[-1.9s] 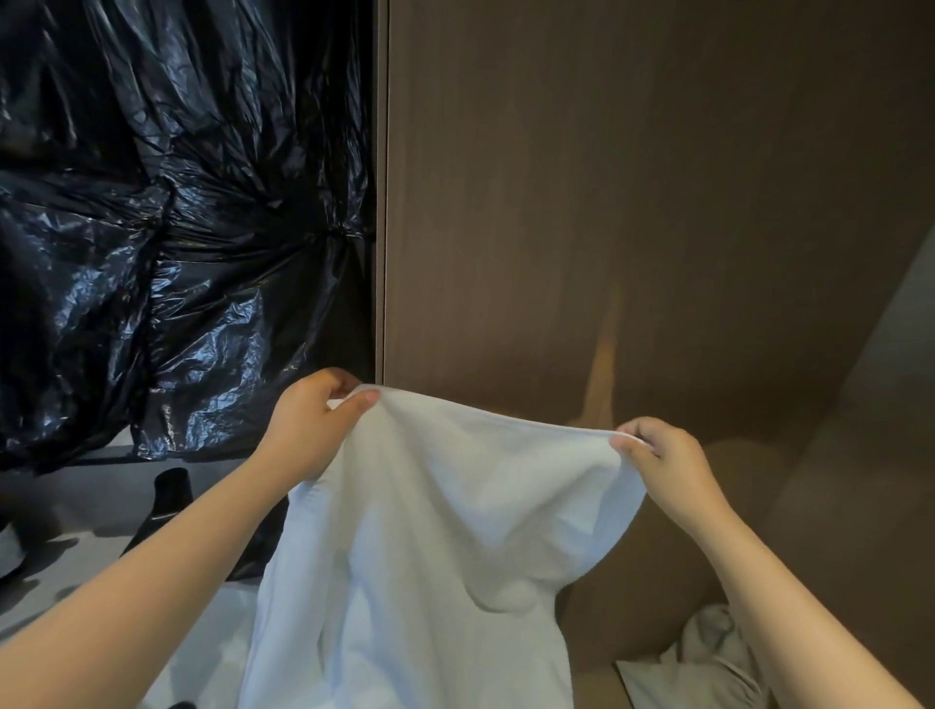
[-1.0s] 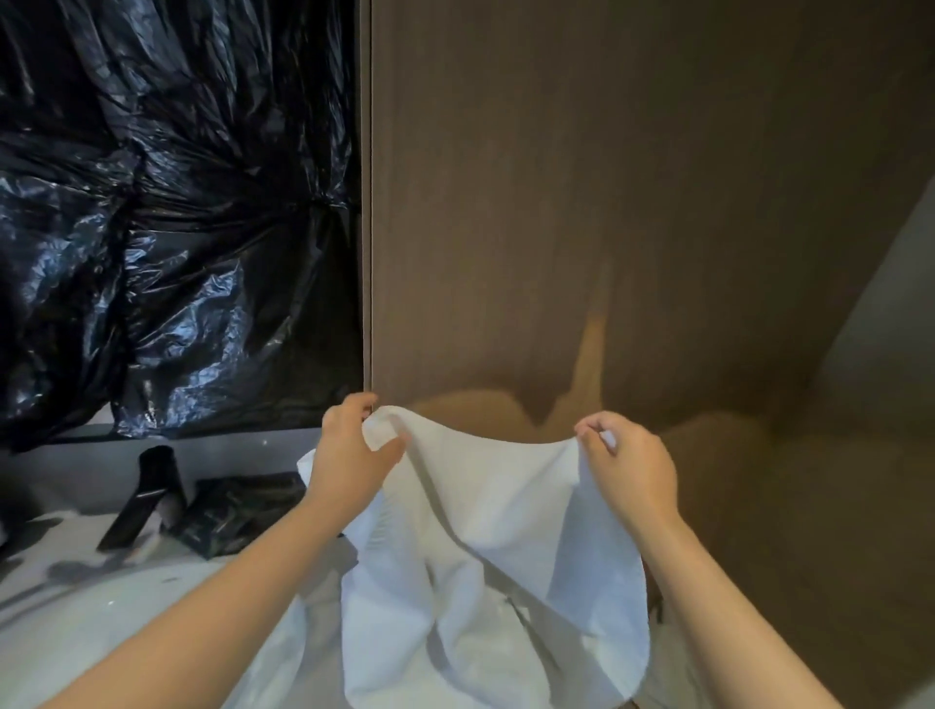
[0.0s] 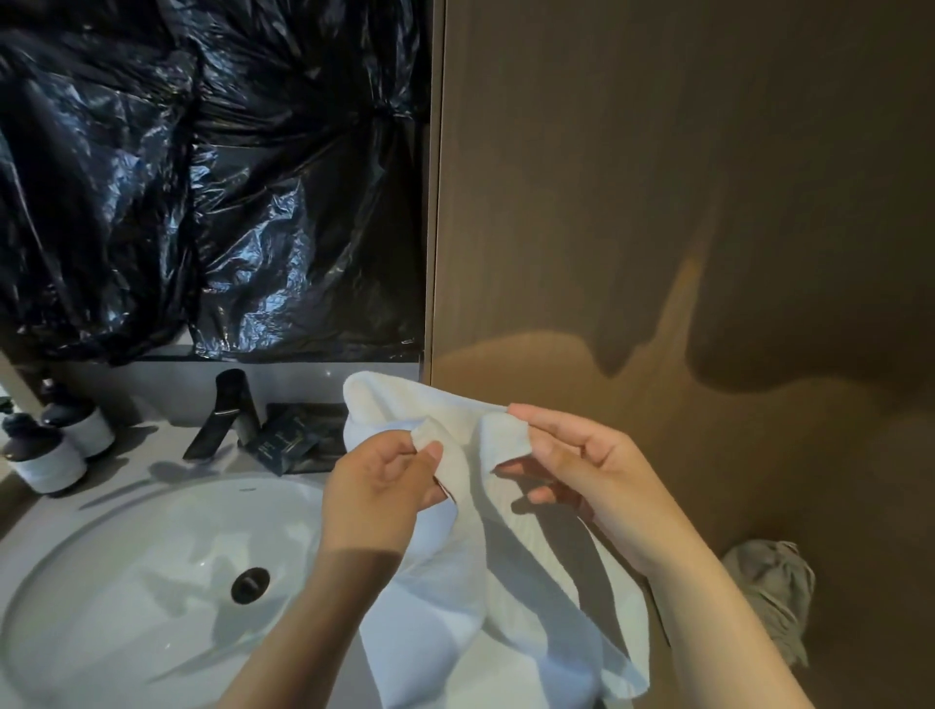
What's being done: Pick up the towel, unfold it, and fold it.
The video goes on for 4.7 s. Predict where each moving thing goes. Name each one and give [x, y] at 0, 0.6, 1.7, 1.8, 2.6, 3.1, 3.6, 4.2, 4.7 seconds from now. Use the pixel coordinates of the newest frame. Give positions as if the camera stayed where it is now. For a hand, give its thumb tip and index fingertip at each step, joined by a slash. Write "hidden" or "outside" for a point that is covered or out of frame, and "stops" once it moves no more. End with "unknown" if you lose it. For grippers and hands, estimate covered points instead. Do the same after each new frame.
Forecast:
white towel: [489, 563] [466, 591] [460, 611] [459, 611] [451, 575] [402, 519] [412, 514] [504, 394] [531, 371]
left hand: [432, 449]/[440, 467] [429, 485]/[436, 481] [427, 503]/[439, 499] [431, 504]/[441, 499] [379, 379]/[407, 370] [337, 290]/[359, 285] [319, 281]/[334, 274] [317, 183]/[329, 173] [326, 166]/[336, 155]
right hand: [532, 438]/[507, 409] [472, 472]/[493, 490] [442, 491]/[455, 489] [441, 490]/[454, 489] [487, 423]/[506, 467] [562, 445]/[598, 481] [585, 439]/[616, 476] [713, 175]/[765, 232] [738, 125]/[784, 173]

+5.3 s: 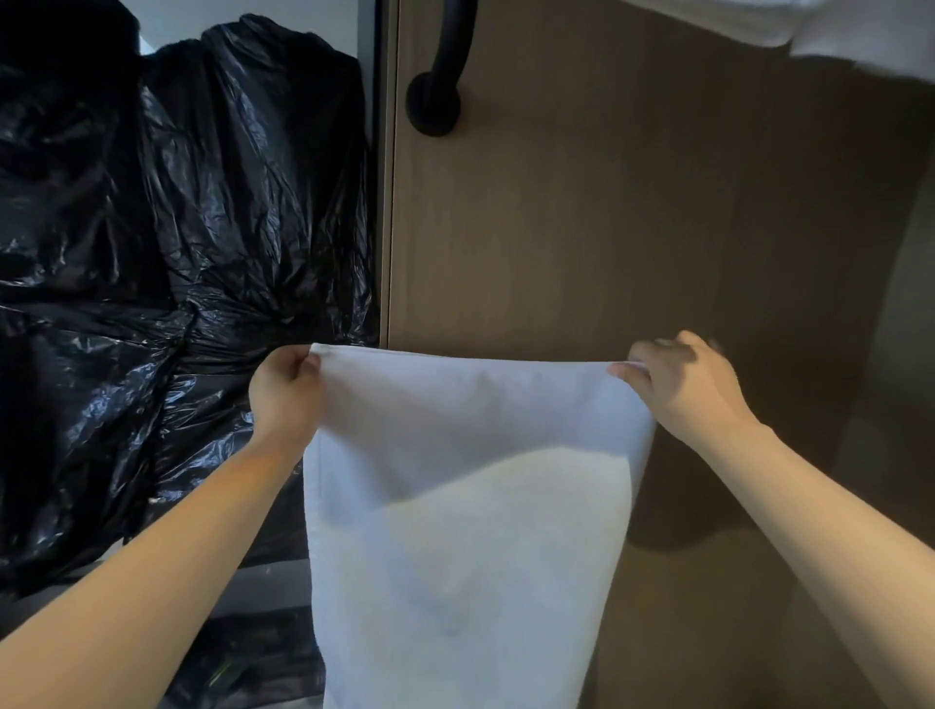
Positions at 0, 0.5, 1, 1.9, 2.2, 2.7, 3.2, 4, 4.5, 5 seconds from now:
white towel: [467, 541] [475, 554] [461, 584] [470, 705] outside outside outside [536, 660] [527, 649] [506, 665]
left hand: [303, 354]/[315, 348] [342, 365]/[355, 358] [340, 393]/[351, 383] [476, 529]/[483, 524] [456, 603]/[452, 588] [476, 641]/[472, 614] [453, 649]/[453, 673] [401, 662]/[394, 690] [361, 610]/[353, 632] [347, 612]/[337, 606]
right hand: [615, 358]/[637, 370] [617, 409]/[661, 413] [631, 471]/[645, 472] [523, 548]/[521, 567] [519, 561]/[509, 573] [511, 564]/[509, 588] [551, 497]/[545, 518] [627, 408]/[620, 434] [650, 402]/[645, 439] [676, 456]/[664, 483]

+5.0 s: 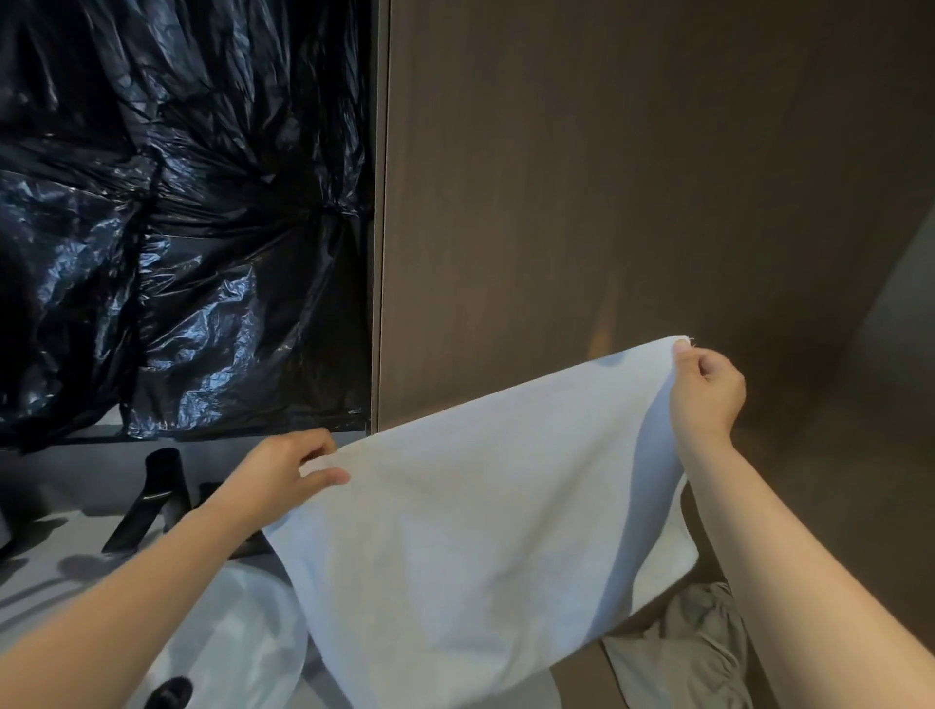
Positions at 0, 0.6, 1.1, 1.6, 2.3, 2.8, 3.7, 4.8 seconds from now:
white towel: [497, 526] [487, 589] [489, 549] [471, 520] [450, 574] [443, 630] [466, 653] [533, 541]
left hand: [344, 477]/[335, 471] [338, 587]/[340, 578] [327, 542]/[333, 537] [316, 440]/[305, 439] [427, 463]/[423, 470] [448, 531]/[437, 524] [467, 547]/[455, 571] [431, 520]/[438, 534]
right hand: [687, 346]/[670, 373] [655, 413]/[642, 429] [658, 371]/[645, 389] [676, 388]/[661, 405] [531, 481]/[528, 453] [497, 523]/[492, 543] [490, 513]/[472, 510] [592, 364]/[587, 389]

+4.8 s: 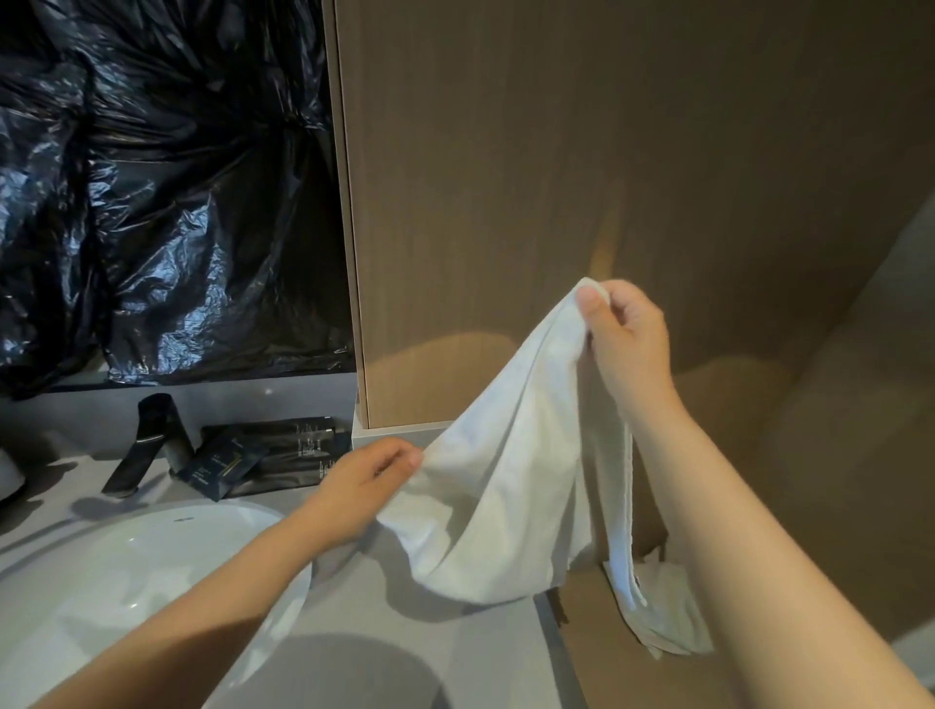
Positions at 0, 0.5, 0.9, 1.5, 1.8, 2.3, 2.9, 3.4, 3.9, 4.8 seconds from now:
white towel: [519, 475] [513, 440] [503, 444] [510, 454] [515, 460] [547, 388] [512, 360] [497, 359] [497, 439] [471, 483]
left hand: [416, 456]/[424, 470] [406, 472]/[422, 479] [398, 463]/[398, 467] [358, 479]/[379, 475] [373, 499]/[365, 505] [363, 315]/[353, 337] [326, 157]/[328, 177] [308, 93]/[308, 111] [353, 264]/[350, 271] [438, 380]/[435, 393]
right hand: [583, 287]/[577, 315] [619, 262]/[606, 289] [597, 264]/[588, 296] [602, 277]/[595, 309] [603, 282]/[594, 311] [727, 206]/[697, 237] [750, 154]/[735, 181] [783, 139]/[754, 169] [682, 293]/[674, 317] [549, 383]/[544, 392]

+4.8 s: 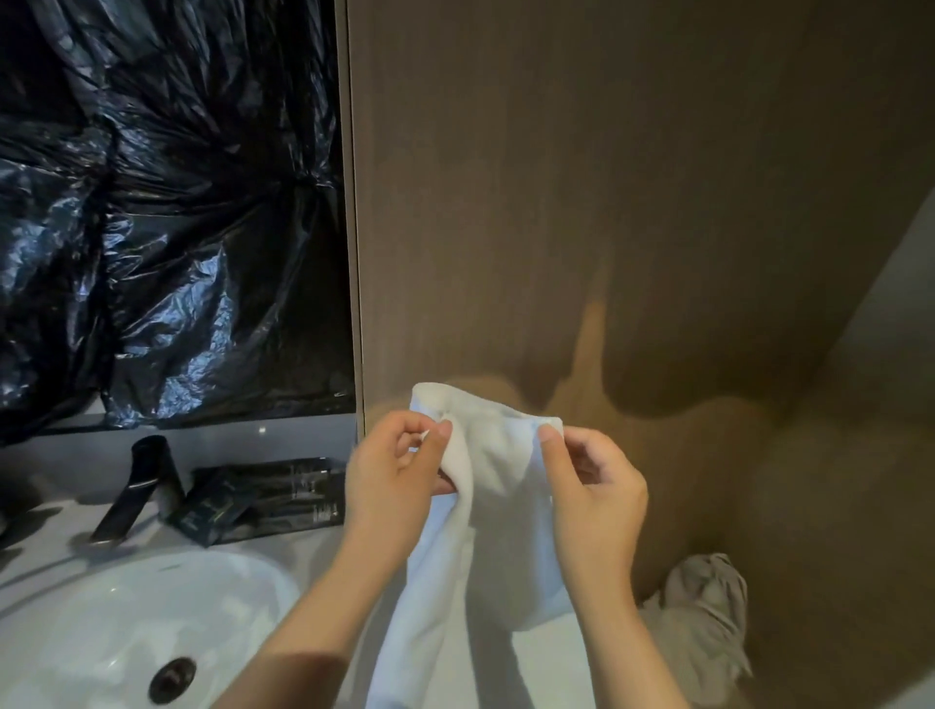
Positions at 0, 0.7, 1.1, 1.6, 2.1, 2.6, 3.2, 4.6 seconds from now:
white towel: [475, 534] [436, 591] [429, 576] [434, 567] [425, 566] [379, 511] [364, 541] [388, 556]
left hand: [441, 428]/[438, 441] [431, 477]/[438, 473] [427, 480]/[437, 474] [463, 490]/[454, 459] [413, 459]/[412, 417] [373, 354]/[372, 317] [372, 383]/[376, 340] [411, 400]/[408, 373]
right hand: [550, 432]/[545, 441] [467, 482]/[459, 480] [472, 492]/[458, 442] [473, 474]/[470, 458] [493, 460]/[478, 449] [549, 422]/[526, 419] [485, 453]/[488, 469] [505, 483]/[485, 477]

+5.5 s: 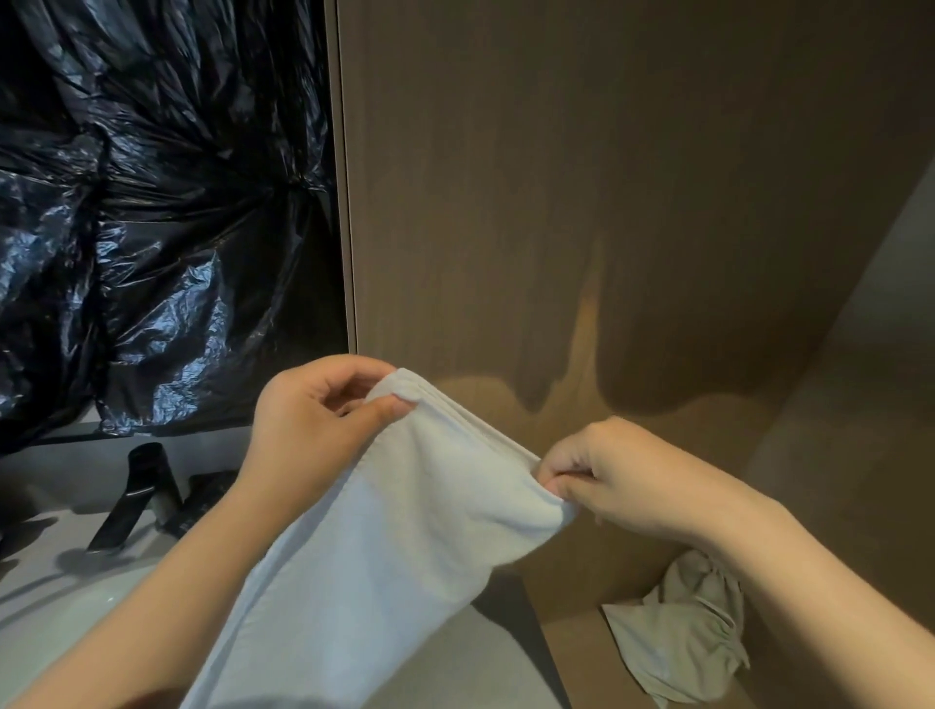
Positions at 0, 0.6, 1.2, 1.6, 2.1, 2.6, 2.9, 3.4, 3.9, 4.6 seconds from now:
white towel: [387, 556] [423, 521] [442, 496] [416, 518] [405, 528] [369, 599] outside outside outside outside
left hand: [408, 397]/[406, 372] [387, 372]/[380, 347] [429, 335]/[426, 323] [438, 342]/[437, 321] [361, 467]/[379, 454] [314, 490]/[317, 523] [435, 606]/[416, 628] [518, 655]/[506, 643] [433, 693]/[428, 665] outside
right hand: [547, 480]/[540, 509] [552, 420]/[553, 419] [573, 361]/[563, 342] [474, 340]/[499, 373] [452, 315]/[491, 366] [518, 373]/[524, 425] [599, 570]/[606, 630] [673, 651]/[672, 698] [585, 651]/[582, 627] outside/[370, 692]

